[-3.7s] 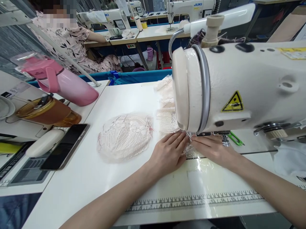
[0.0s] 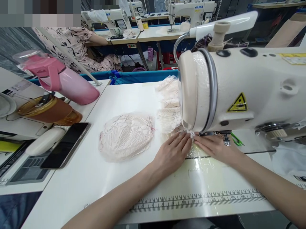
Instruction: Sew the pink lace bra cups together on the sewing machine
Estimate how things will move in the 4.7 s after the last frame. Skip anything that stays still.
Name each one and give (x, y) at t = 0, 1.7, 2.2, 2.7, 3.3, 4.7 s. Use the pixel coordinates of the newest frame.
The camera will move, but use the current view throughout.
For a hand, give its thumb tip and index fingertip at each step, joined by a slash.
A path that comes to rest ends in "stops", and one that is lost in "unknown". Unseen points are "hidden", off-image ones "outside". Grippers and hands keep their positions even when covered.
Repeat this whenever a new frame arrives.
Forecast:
pink lace bra cup: (173, 125) (173, 122) (172, 115) (172, 115) hidden hidden
pink lace bra cup: (127, 135) (127, 135) (115, 138) (147, 133) (187, 145) (188, 157)
left hand: (187, 148)/(192, 139) (187, 131)/(185, 130) (152, 125)/(151, 117) (149, 134)/(150, 153) (196, 159)/(195, 159) (198, 153)/(195, 136)
right hand: (199, 143)/(191, 136) (203, 140)/(200, 138) unknown

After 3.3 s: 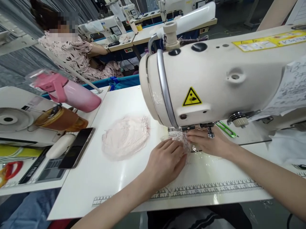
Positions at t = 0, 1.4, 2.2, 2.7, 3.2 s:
pink lace bra cup: (177, 141) (179, 152) (178, 151) (177, 150) (173, 139)
left hand: (186, 154)/(186, 154) (189, 148)/(186, 132) (189, 147)/(185, 133) (183, 181)/(184, 149) (176, 156)/(173, 148)

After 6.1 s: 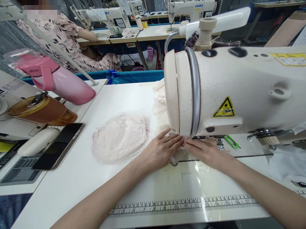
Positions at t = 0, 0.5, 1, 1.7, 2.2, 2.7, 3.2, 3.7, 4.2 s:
left hand: (174, 149)/(185, 142) (176, 150)/(184, 141) (180, 152)/(185, 141) (181, 152)/(185, 140) (180, 150)/(186, 147) (176, 146)/(180, 146) (179, 154)/(175, 159) (181, 158)/(181, 158) (177, 158)/(187, 143)
right hand: (196, 146)/(185, 145) (195, 146)/(186, 145) (196, 146)/(188, 147) (197, 146)/(188, 141) (200, 143)/(185, 139) (196, 145)/(187, 141) (189, 159)/(185, 156) (189, 160)/(184, 164) (187, 159)/(183, 162)

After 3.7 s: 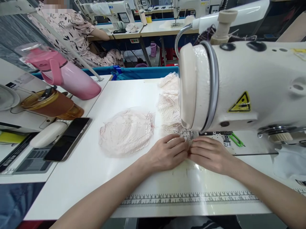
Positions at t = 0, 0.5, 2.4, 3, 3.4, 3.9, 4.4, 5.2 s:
pink lace bra cup: (173, 125) (174, 123) (172, 121) (172, 119) stops
left hand: (186, 153)/(186, 153) (181, 153)/(191, 139) (186, 150)/(189, 147) (183, 143)/(186, 143) (184, 146)/(189, 140) (186, 147)/(190, 138) (187, 145)/(190, 136) (184, 145)/(190, 135)
right hand: (194, 155)/(189, 159) (192, 155)/(188, 157) (199, 146)/(191, 149) unknown

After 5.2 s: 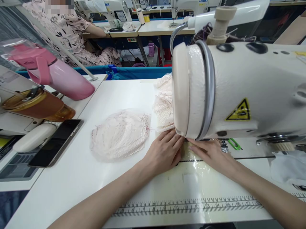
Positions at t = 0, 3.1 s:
pink lace bra cup: (120, 135) (163, 183)
left hand: (181, 150)/(187, 139) (166, 146)/(163, 150)
right hand: (194, 149)/(186, 138) (202, 135)/(201, 133)

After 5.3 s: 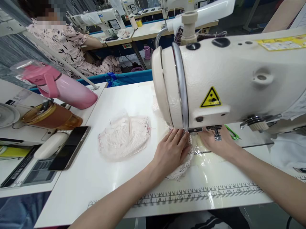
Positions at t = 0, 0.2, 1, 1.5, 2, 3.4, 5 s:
pink lace bra cup: (179, 156) (178, 156) (175, 143) (176, 140) (175, 137) (177, 137) (173, 131)
left hand: (191, 146)/(190, 133) (190, 146)/(192, 137) (171, 170)/(178, 166) (187, 157)/(186, 152) (184, 149)/(181, 159) (186, 152)/(191, 149) (183, 147)/(188, 136)
right hand: (199, 133)/(193, 131) (201, 135)/(195, 137) (202, 148)/(196, 150) (198, 150)/(197, 151) (196, 147)/(194, 152) (196, 145)/(192, 146) (196, 139)/(190, 144)

